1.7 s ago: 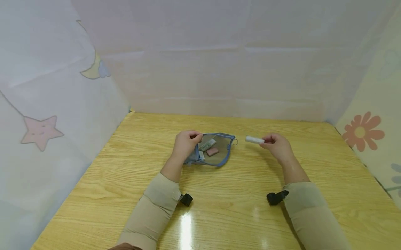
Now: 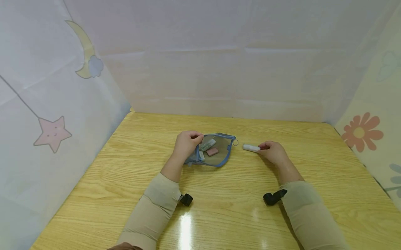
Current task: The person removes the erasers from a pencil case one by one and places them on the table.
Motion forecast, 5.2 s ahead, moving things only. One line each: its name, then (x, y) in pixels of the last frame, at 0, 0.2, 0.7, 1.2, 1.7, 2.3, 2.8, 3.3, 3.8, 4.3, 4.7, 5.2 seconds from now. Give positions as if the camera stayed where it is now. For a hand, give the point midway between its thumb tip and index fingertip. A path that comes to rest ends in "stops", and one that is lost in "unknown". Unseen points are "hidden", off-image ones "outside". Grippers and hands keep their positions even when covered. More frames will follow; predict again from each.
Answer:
right hand: (263, 150) (262, 150) (262, 150) (257, 144) (245, 145) (238, 146) (229, 150) (224, 152) (220, 151) (219, 151) (217, 152) (216, 157)

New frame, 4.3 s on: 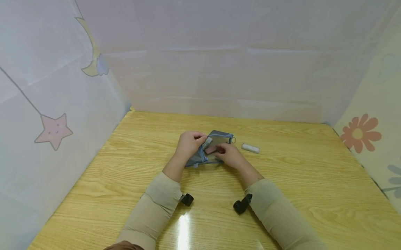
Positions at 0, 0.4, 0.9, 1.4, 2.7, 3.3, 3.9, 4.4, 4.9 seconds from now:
pink eraser: (211, 149) (210, 151) (210, 153) (210, 153) (216, 150) (224, 149) (236, 148) (244, 149) (246, 152)
right hand: (219, 150) (218, 151) (216, 156) (218, 156) (224, 152) (232, 150) (245, 149) (253, 150) (255, 152)

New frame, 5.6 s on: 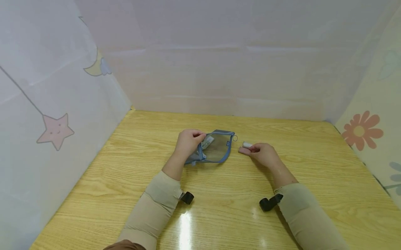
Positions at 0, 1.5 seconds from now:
right hand: (253, 152) (242, 147)

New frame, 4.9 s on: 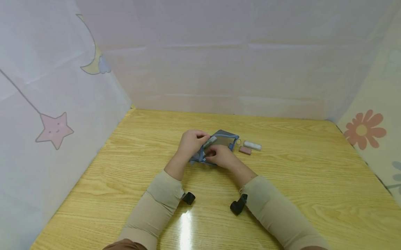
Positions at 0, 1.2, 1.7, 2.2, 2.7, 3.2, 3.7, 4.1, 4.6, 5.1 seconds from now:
small white eraser: hidden hidden hidden hidden hidden (208, 152) (214, 152) (222, 150) (235, 148) (242, 147)
right hand: (209, 158) (209, 156) (209, 156) (208, 155) (209, 154) (214, 152) (222, 153) (230, 151) (243, 150) (250, 150)

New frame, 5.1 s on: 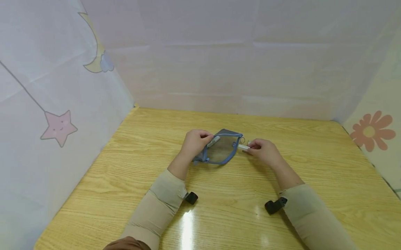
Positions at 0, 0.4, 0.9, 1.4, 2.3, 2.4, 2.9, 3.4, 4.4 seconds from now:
small white eraser: (244, 147) (250, 148) (256, 148) (261, 150) (261, 151) (261, 151) (260, 151) (257, 151) hidden
right hand: (252, 150) (260, 149) (266, 150) (270, 152) (270, 152) (270, 152) (271, 152) (267, 151) (256, 149)

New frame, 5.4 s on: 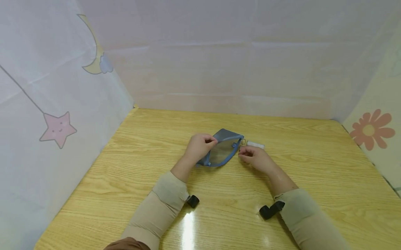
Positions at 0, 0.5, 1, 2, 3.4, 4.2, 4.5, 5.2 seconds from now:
left hand: (222, 143) (225, 146) (223, 142) (219, 140) (217, 136) stops
right hand: (244, 157) (244, 156) (243, 154) (225, 150) (221, 142) (219, 146) (220, 148) (219, 150)

